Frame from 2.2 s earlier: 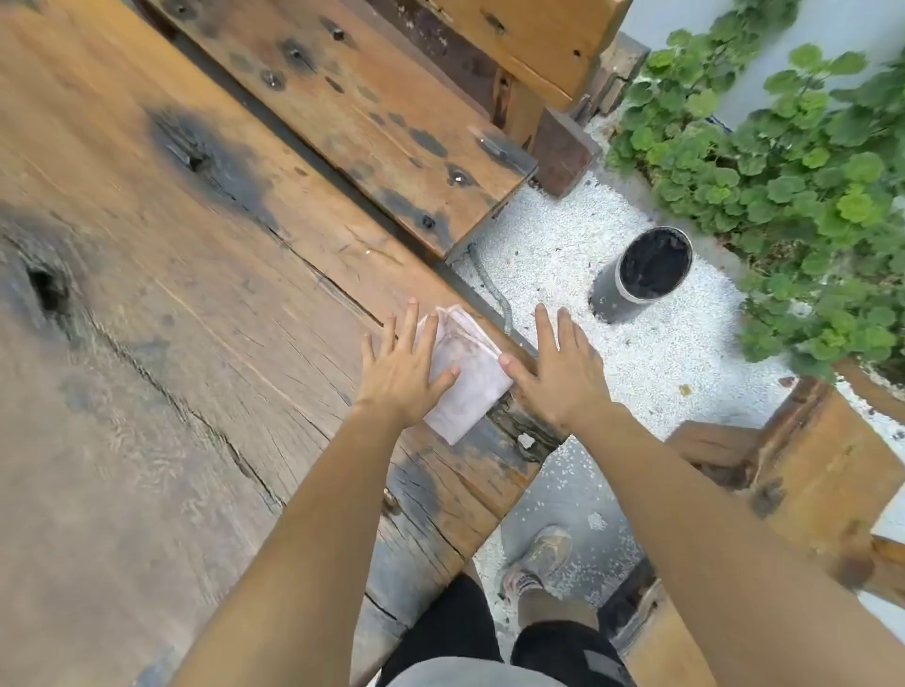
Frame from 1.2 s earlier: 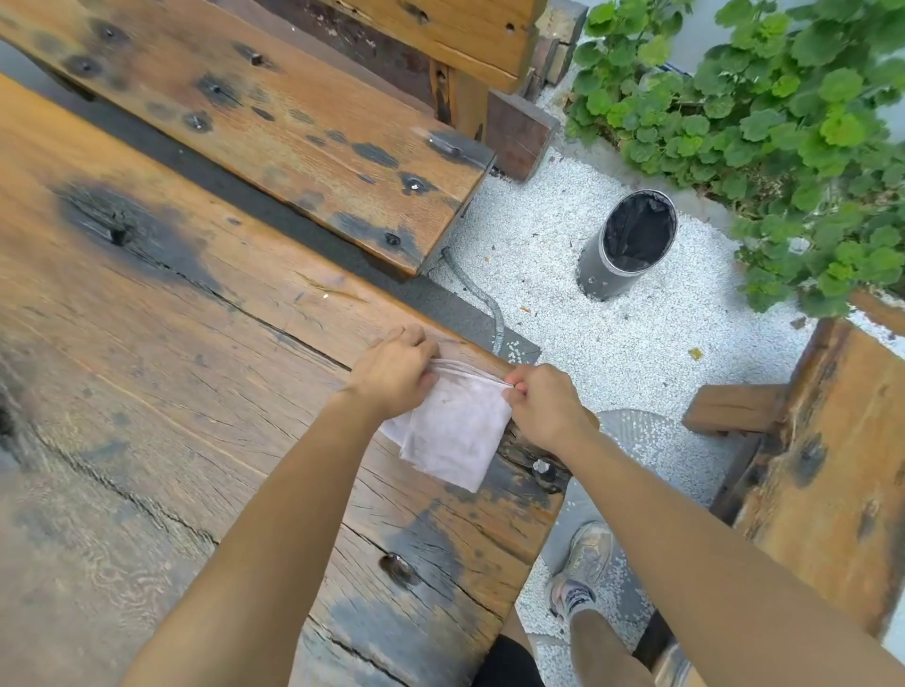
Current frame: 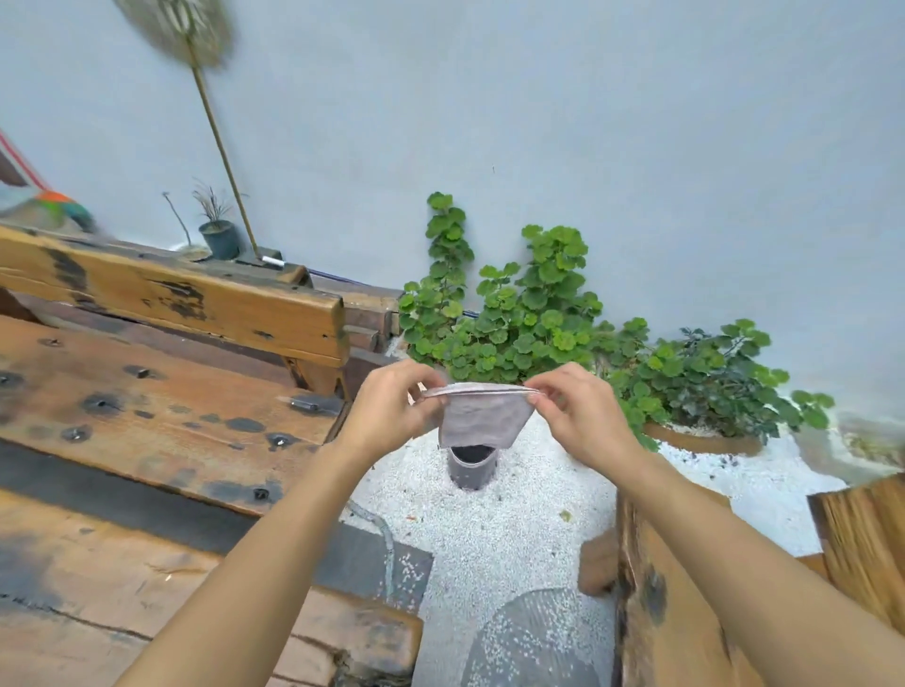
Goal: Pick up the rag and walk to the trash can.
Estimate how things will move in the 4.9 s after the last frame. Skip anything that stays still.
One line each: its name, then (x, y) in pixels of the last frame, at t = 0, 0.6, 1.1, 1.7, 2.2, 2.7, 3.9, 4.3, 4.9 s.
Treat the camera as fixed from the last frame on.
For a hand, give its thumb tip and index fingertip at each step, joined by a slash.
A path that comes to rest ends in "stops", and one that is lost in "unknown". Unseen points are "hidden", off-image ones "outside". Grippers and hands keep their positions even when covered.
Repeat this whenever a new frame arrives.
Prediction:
pale pink rag: (482, 414) (581, 383) (550, 348) (547, 381) (526, 410) (510, 413) (532, 410) (539, 396) (530, 412)
left hand: (445, 401)/(441, 391) (542, 366)/(534, 362) (521, 340)/(511, 338) (527, 380)/(522, 376) (509, 407)/(505, 405) (508, 403)/(507, 402) (531, 394)/(525, 378) (532, 411)/(533, 409) (523, 392)/(528, 395)
right hand: (533, 397)/(528, 385) (613, 366)/(605, 356) (577, 345)/(573, 338) (567, 384)/(564, 380) (542, 413)/(540, 408) (519, 409)/(521, 404) (534, 391)/(533, 398) (551, 379)/(547, 383) (532, 411)/(531, 405)

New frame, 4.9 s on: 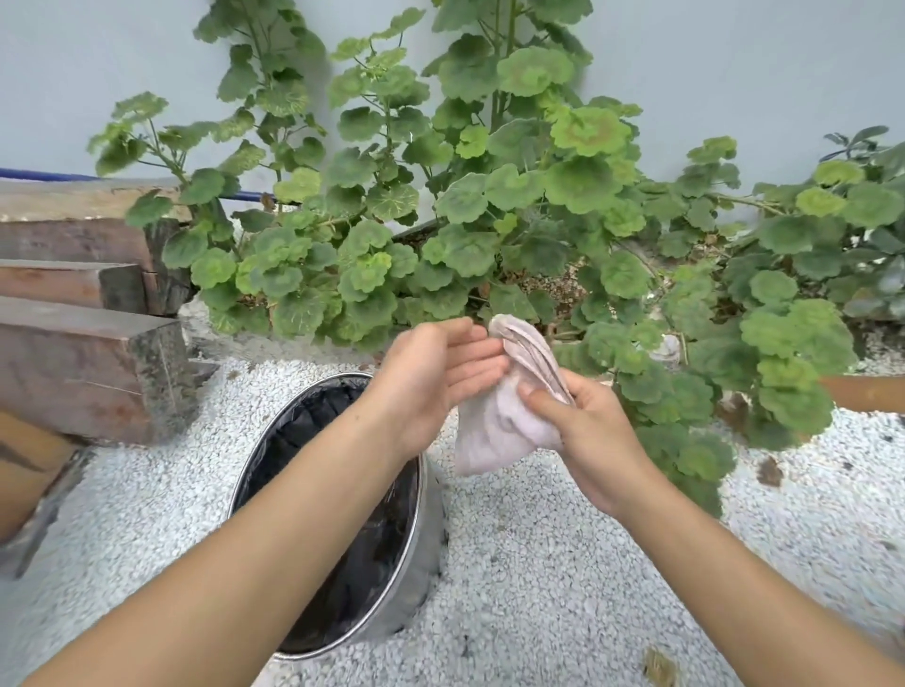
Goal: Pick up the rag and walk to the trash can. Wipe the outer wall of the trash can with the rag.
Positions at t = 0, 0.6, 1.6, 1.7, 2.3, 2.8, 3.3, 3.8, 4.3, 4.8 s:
pale pink rag: (509, 401) (499, 447) (397, 325) (390, 343) (412, 506) (425, 328) (394, 416) (439, 455) (370, 347) (386, 459)
black trash can with silver rim: (339, 517) (339, 517) (340, 455) (340, 452) (338, 440) stops
left hand: (470, 329)/(492, 338) (428, 437)/(402, 463) (328, 355)/(351, 340) (324, 349)/(344, 329) (323, 338)/(338, 318) (322, 348)/(344, 317) (321, 356)/(336, 311) (327, 360)/(327, 311) (319, 369)/(324, 317) (308, 374)/(324, 316)
right hand: (516, 392)/(509, 373) (502, 423)/(495, 425) (403, 376)/(392, 345) (403, 397)/(388, 344) (440, 558)/(401, 509) (417, 348)/(406, 323) (430, 464)/(384, 412) (438, 456)/(422, 429) (385, 394)/(362, 342) (413, 512)/(362, 454)

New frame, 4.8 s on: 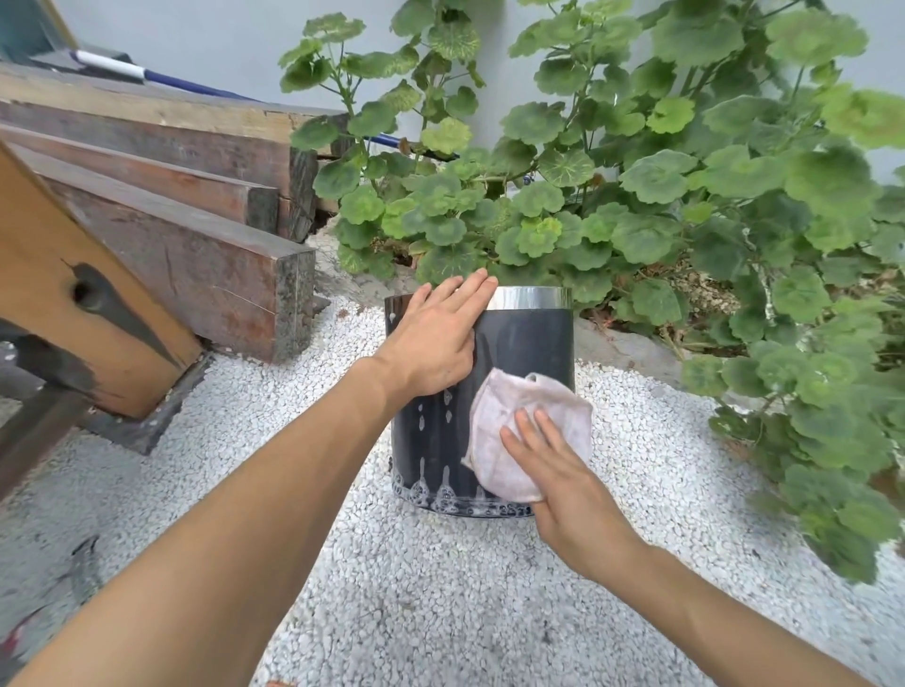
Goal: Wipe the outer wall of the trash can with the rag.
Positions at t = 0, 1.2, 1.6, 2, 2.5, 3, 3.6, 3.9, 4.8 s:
pale pink rag: (526, 432) (525, 369) (530, 412) (568, 427) (529, 349) (507, 427) (556, 453) (525, 284) (470, 459)
black trash can with silver rim: (481, 399) (480, 405) (480, 404) (483, 407) (481, 409) (479, 405) (480, 411) stops
left hand: (464, 330)/(490, 274) (461, 325)/(490, 276) (473, 320)/(491, 278) (470, 316)/(491, 286) (459, 328)/(488, 289) (452, 318)/(486, 286) (446, 320)/(487, 285) (415, 335)/(462, 303) (385, 341)/(431, 295)
right hand: (541, 491)/(507, 421) (487, 426)/(481, 368) (497, 444)/(487, 411) (576, 364)/(557, 407) (471, 383)/(469, 343) (465, 462)/(454, 428) (559, 386)/(540, 428) (538, 288)/(527, 327) (417, 505)/(410, 478)

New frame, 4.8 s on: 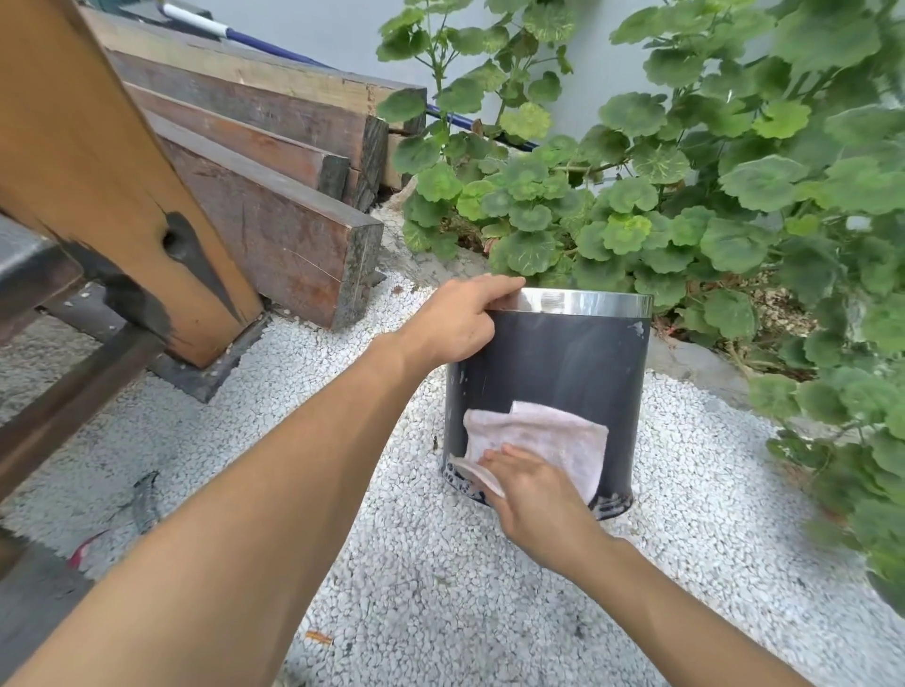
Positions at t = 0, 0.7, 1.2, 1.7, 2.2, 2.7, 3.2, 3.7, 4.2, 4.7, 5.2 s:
pale pink rag: (534, 448) (557, 299) (497, 424) (496, 446) (545, 304) (549, 331) (568, 359) (600, 308) (643, 305) (666, 337) (632, 325)
black trash can with silver rim: (546, 401) (536, 412) (544, 408) (549, 406) (544, 418) (545, 412) (542, 413) (523, 389) (512, 375) (521, 410) (424, 386)
left hand: (466, 320)/(514, 280) (448, 336)/(495, 297) (440, 340)/(487, 293) (485, 318)/(491, 294) (496, 317)/(490, 326) (487, 317)/(494, 320) (521, 332)/(484, 329) (562, 271)/(530, 290) (510, 265)/(515, 242) (509, 311)/(517, 303) (446, 224)/(455, 222)
right hand: (478, 485)/(471, 458) (575, 268)/(554, 297) (469, 474)/(456, 445) (495, 382)/(505, 425) (554, 304)/(553, 334) (532, 329)/(537, 294) (564, 341)/(561, 324) (621, 294)/(617, 279) (695, 292)/(651, 283) (686, 313)/(658, 299) (658, 286)/(626, 276)

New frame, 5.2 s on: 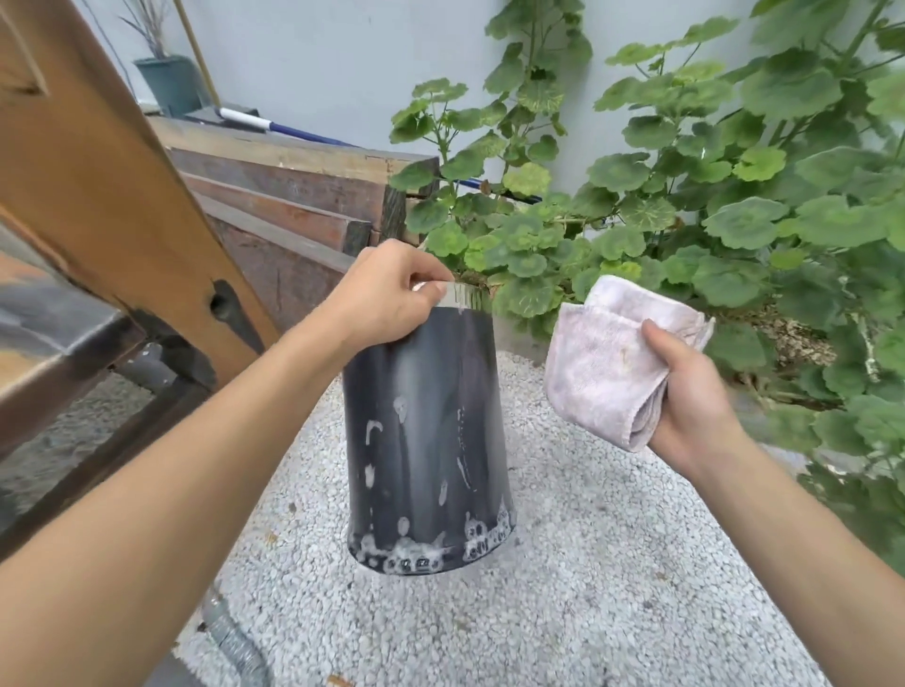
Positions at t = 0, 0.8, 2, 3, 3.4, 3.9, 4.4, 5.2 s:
pale pink rag: (618, 361) (483, 334) (444, 485) (417, 401) (426, 517) (441, 449) (392, 414) (411, 550)
black trash can with silver rim: (427, 425) (414, 406) (398, 384) (388, 417) (391, 413) (387, 422) stops
left hand: (440, 280)/(450, 277) (414, 313)/(438, 276) (372, 306)/(393, 261) (360, 358)/(363, 294) (349, 357)/(364, 294) (309, 380)/(363, 297) stops
right hand: (638, 325)/(609, 317) (469, 323)/(466, 337) (445, 537)/(423, 472) (422, 457)/(388, 385) (426, 574)/(386, 505) (441, 421)/(425, 423) (375, 469)/(346, 401) (389, 516)/(391, 508)

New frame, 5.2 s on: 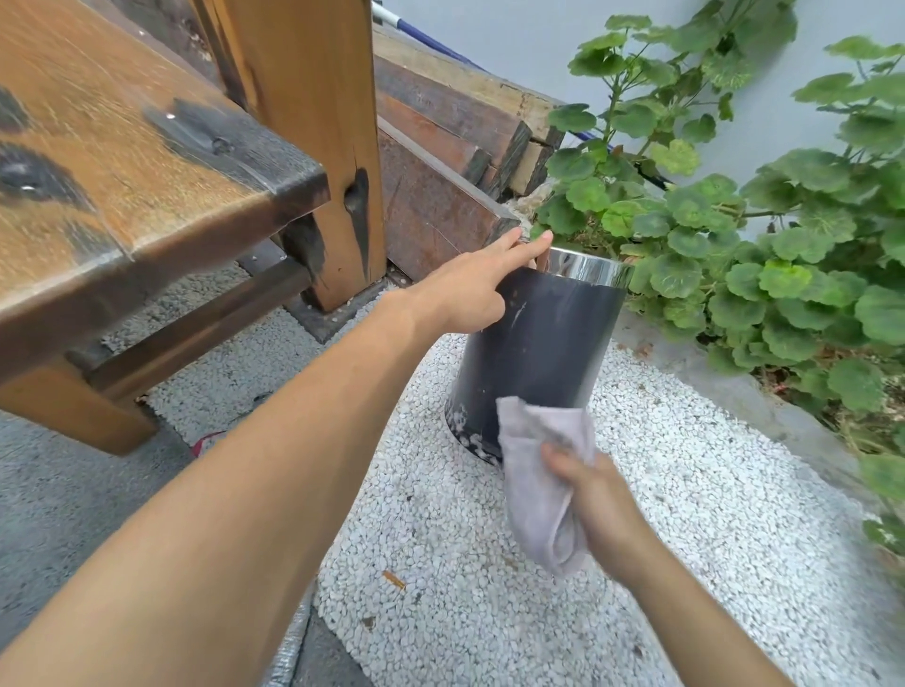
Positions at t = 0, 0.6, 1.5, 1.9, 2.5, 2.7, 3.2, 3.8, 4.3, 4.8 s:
pale pink rag: (544, 482) (561, 294) (762, 322) (672, 353) (613, 351) (592, 333) (543, 345) (544, 440) (600, 428) (543, 310)
black trash can with silver rim: (534, 357) (529, 377) (613, 473) (505, 386) (508, 390) (501, 381) (485, 359) (496, 359) (503, 364) (502, 369)
left hand: (470, 292)/(551, 233) (511, 295)/(519, 255) (590, 334)/(562, 328) (555, 326)/(529, 323) (507, 334)/(526, 327) (430, 342)/(480, 307) (443, 310)/(473, 261) (443, 295)/(481, 256) (431, 307)/(491, 252) (428, 317)/(488, 256)
right hand: (533, 445)/(522, 438) (541, 310)/(542, 299) (715, 313)/(695, 302) (689, 327)/(674, 331) (612, 338)/(603, 331) (593, 326)/(589, 301) (537, 393)/(526, 326) (544, 486)/(522, 420) (608, 404)/(592, 408) (533, 358)/(514, 292)

